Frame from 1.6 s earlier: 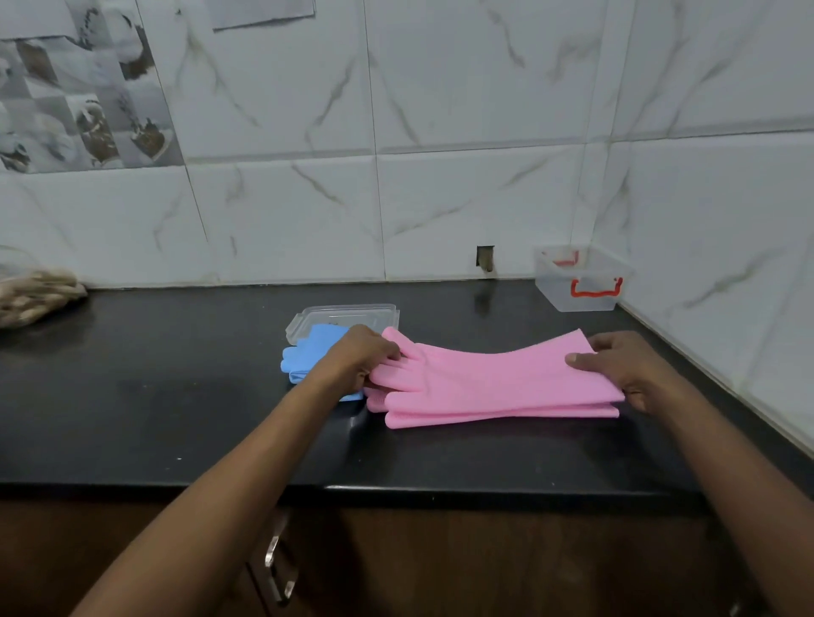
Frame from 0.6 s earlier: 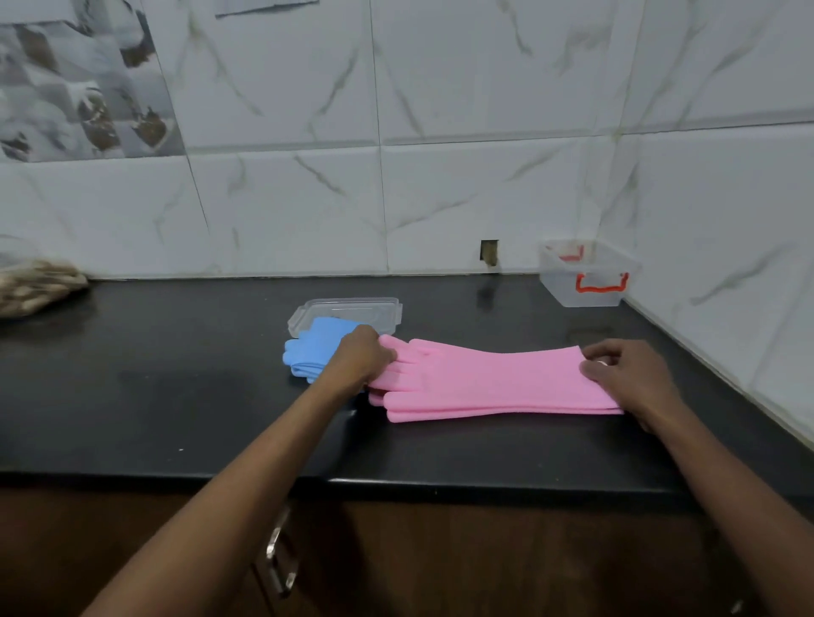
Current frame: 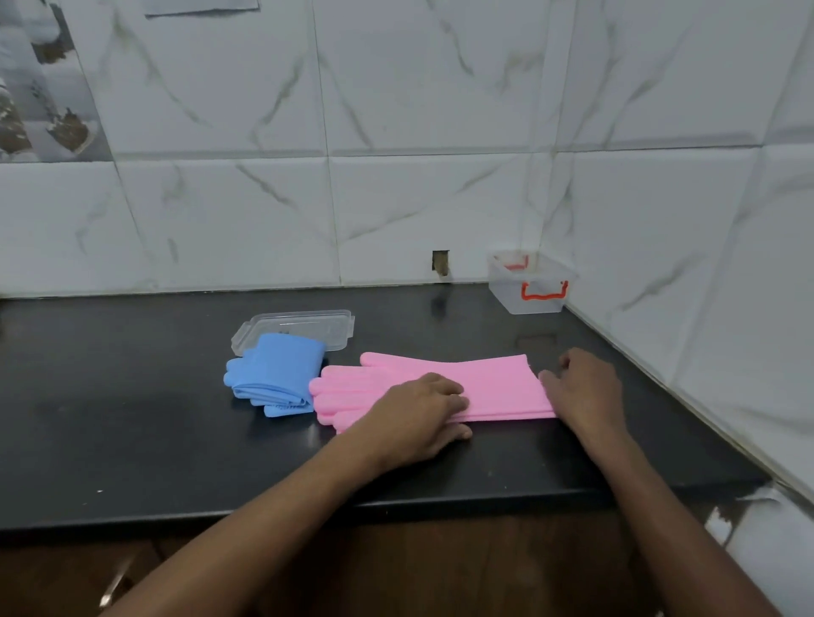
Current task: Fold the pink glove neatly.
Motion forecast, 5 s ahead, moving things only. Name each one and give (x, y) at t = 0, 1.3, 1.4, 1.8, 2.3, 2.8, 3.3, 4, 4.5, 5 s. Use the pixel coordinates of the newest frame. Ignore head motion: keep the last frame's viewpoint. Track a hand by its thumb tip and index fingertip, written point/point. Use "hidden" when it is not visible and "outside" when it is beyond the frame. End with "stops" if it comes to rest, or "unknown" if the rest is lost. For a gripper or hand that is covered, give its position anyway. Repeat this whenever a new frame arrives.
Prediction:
pink rubber gloves: (439, 379) (400, 394) (397, 397) (411, 395) (404, 395) (352, 395) (351, 386) (360, 381) (369, 392) (365, 334)
left hand: (470, 425)/(465, 401) (430, 371)/(417, 369) (424, 369)/(417, 369) (414, 352)/(427, 339) (418, 366)/(424, 367) (398, 324)/(390, 355) (360, 345)/(345, 345) (370, 340)/(349, 344) (340, 367)/(319, 313) (356, 310)/(320, 323)
right hand: (548, 373)/(560, 373) (417, 397)/(416, 372) (416, 406)/(431, 374) (421, 438)/(446, 381) (438, 379)/(472, 400) (367, 376)/(361, 344) (323, 432)/(343, 373) (356, 398)/(373, 363) (376, 369)/(404, 382) (372, 327)/(381, 315)

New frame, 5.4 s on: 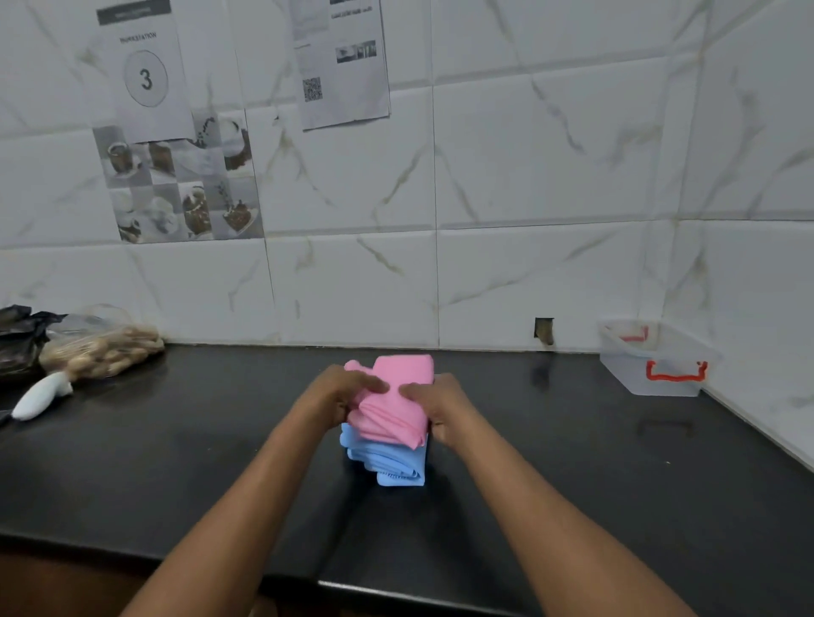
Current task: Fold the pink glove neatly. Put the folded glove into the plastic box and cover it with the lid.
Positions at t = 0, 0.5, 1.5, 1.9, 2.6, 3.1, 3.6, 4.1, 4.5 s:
pink rubber gloves: (392, 401) (387, 428) (387, 413) (389, 410) (376, 415) (376, 415) (398, 419) (399, 411) (395, 410)
clear plastic box with red latches: (655, 359) (655, 359) (655, 359) (655, 355) (573, 391) (538, 436) (545, 442) stops
left hand: (390, 395)/(375, 395) (383, 407)/(406, 394) (423, 434)/(419, 393) (424, 431)/(420, 394) (504, 344)/(496, 379) (468, 401)/(457, 419) (413, 477)/(403, 402) (412, 449)/(396, 396) (378, 440)/(386, 399)
right hand: (397, 391)/(415, 389) (395, 412)/(417, 393) (624, 367)/(634, 341) (650, 363)/(642, 351) (643, 397)/(632, 390) (611, 447)/(601, 439) (630, 441)/(617, 404) (622, 434)/(614, 404) (631, 428)/(620, 401)

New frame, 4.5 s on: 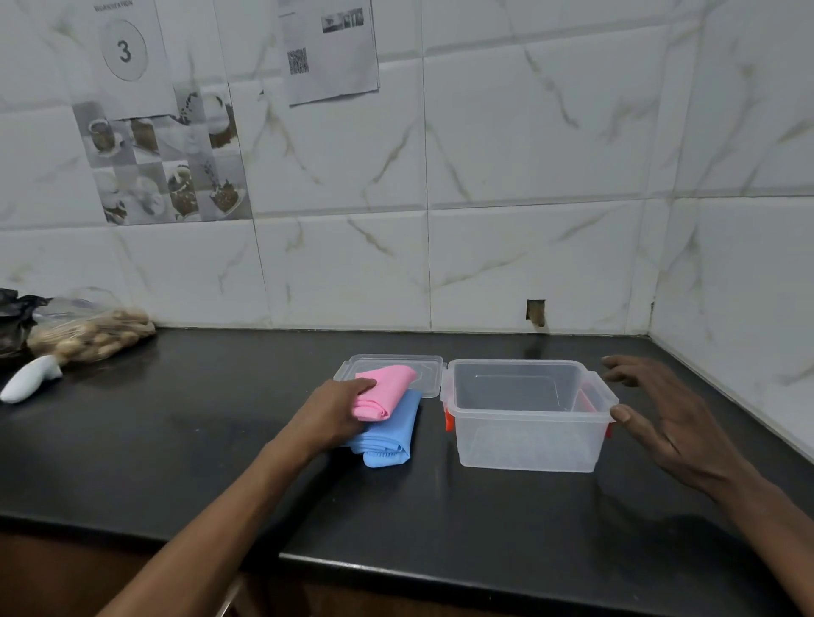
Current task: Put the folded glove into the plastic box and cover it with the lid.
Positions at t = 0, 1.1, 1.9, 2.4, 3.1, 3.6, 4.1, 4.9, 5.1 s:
pink rubber gloves: (382, 392) (529, 341) (532, 433) (537, 438) (534, 443) (525, 444) (522, 443) (537, 449) (537, 449)
blue rubber gloves: (388, 433) (388, 433) (388, 433) (388, 433) (388, 433) (388, 433) (388, 433) (371, 421) (365, 421)
left hand: (365, 422)/(373, 381) (478, 343)/(514, 321) (475, 404)/(497, 413) (502, 423)/(513, 396) (498, 406)/(508, 404) (497, 391)/(499, 395) (497, 372)/(503, 379) (359, 402)/(349, 406) (350, 407)/(347, 416)
right hand: (612, 407)/(604, 381) (529, 308)/(520, 328) (552, 411)/(547, 409) (549, 384)/(526, 382) (576, 412)/(567, 411) (562, 430)/(554, 422) (565, 417)/(564, 428) (391, 424)/(398, 428) (378, 404)/(424, 404)

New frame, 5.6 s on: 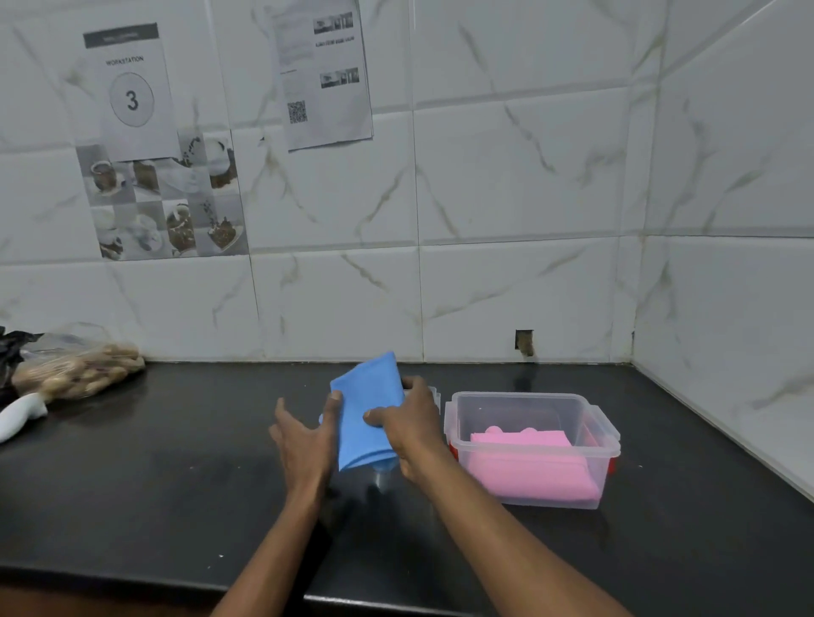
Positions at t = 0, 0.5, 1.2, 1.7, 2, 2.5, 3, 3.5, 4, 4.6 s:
blue rubber gloves: (368, 410) (442, 361) (564, 352) (542, 373) (552, 367) (533, 413) (532, 452) (533, 454) (527, 458) (515, 458)
left hand: (339, 394)/(283, 399) (416, 344)/(421, 339) (496, 324)/(480, 323) (518, 360)/(514, 351) (524, 351)/(519, 346) (496, 403)/(495, 403) (501, 428)/(489, 423) (518, 445)/(510, 427) (504, 460)/(521, 432) (502, 443)/(488, 427)
right hand: (365, 416)/(392, 388) (437, 353)/(458, 340) (560, 354)/(563, 338) (546, 346)/(549, 342) (558, 351)/(557, 337) (541, 403)/(548, 399) (549, 432)/(554, 431) (540, 443)/(527, 422) (543, 462)/(519, 428) (540, 447)/(534, 444)

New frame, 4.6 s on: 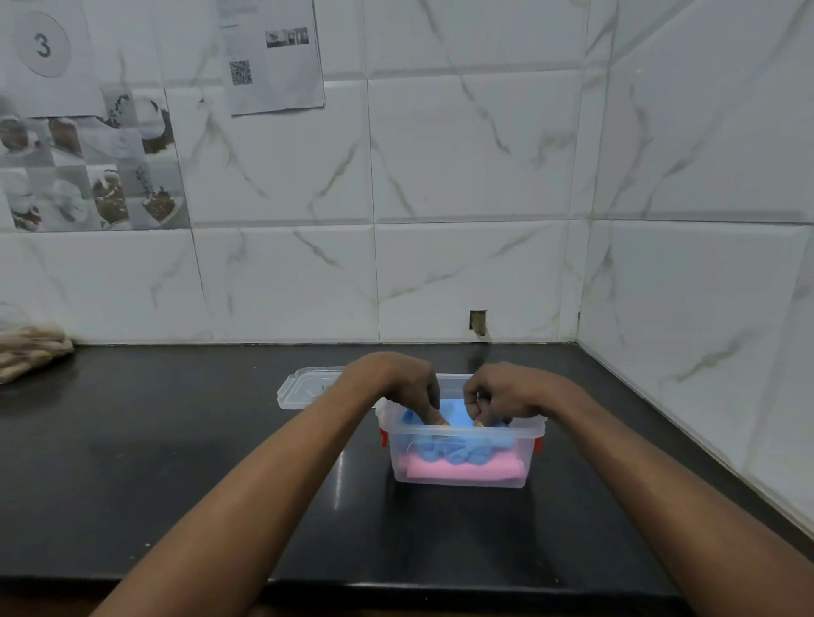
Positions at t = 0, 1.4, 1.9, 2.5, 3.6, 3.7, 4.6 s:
blue rubber gloves: (458, 433) (440, 432) stops
clear plastic lid: (318, 388) (341, 333) (436, 310) (451, 385) (452, 404) stops
left hand: (447, 419)/(436, 404) (316, 332)/(325, 300) (413, 274)/(411, 229) (382, 366)/(371, 381) (386, 395)/(376, 410) (388, 396)/(379, 406) (503, 430)/(468, 365)
right hand: (484, 422)/(478, 419) (498, 335)/(503, 322) (504, 296)/(499, 292) (517, 363)/(526, 383) (501, 382)/(491, 364) (500, 383)/(486, 364) (512, 384)/(515, 390)

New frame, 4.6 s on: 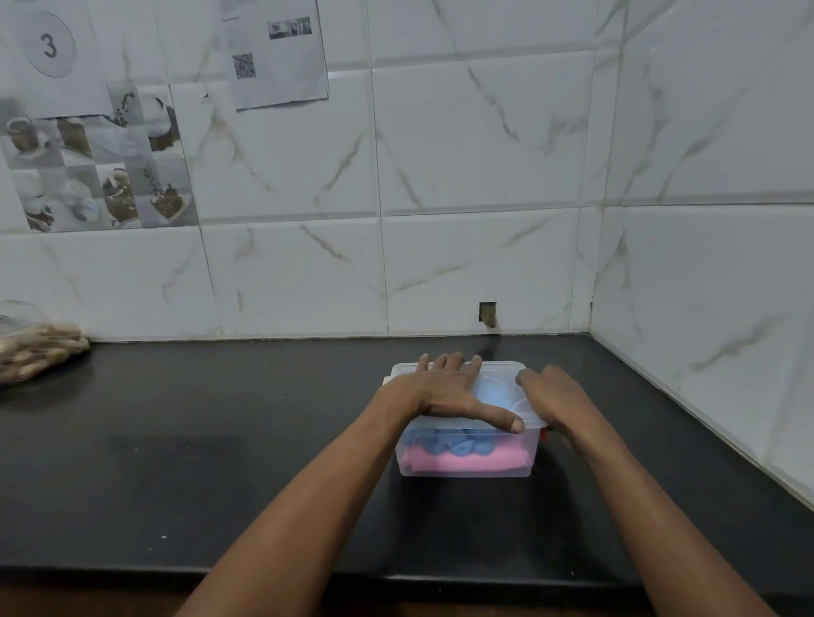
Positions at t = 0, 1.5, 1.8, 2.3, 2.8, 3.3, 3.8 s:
clear plastic box with red latches: (466, 430) (462, 428) (463, 432) (463, 429) (462, 427) (465, 429) (442, 406)
clear plastic lid: (466, 393) (460, 392) (463, 395) (463, 392) (461, 390) (464, 391) (443, 373)
left hand: (514, 422)/(478, 357) (400, 388)/(388, 396) (410, 387)/(408, 403) (404, 398)/(409, 385) (403, 401)/(403, 383) (400, 397)/(387, 368) (382, 379)/(405, 369)
right hand: (523, 375)/(526, 382) (531, 387)/(538, 375) (402, 404)/(412, 356) (401, 420)/(421, 362) (399, 413)/(417, 362) (398, 409)/(421, 366) (497, 395)/(490, 376)

